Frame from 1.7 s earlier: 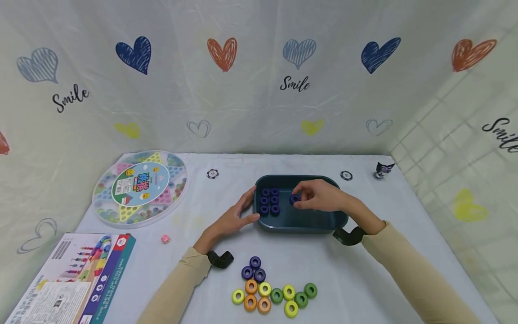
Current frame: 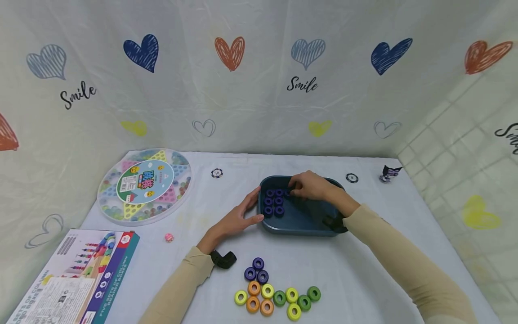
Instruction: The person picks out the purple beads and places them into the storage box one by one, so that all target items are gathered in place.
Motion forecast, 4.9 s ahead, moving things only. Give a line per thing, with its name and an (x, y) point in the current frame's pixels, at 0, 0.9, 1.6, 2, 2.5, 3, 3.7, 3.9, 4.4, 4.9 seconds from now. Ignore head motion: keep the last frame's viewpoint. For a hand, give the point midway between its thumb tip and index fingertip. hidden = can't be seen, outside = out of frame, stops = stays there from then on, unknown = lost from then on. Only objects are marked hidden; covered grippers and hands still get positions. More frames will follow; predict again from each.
purple ring bead: (258, 264) (258, 264) (265, 262) (280, 263) (290, 233) (294, 197) (289, 201) stops
right hand: (297, 191) (275, 239) (269, 268) (285, 269) (296, 239) (299, 201) (295, 204) (295, 204) (292, 200) (271, 266)

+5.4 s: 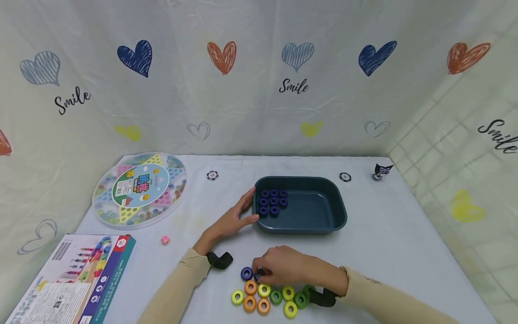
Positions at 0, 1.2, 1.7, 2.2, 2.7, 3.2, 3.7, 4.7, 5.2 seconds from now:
purple ring bead: (259, 274) (288, 226) (287, 202) (283, 210) stops
right hand: (264, 280) (294, 232) (293, 206) (290, 212) (289, 212) (290, 215) (290, 216) (281, 214) (250, 276)

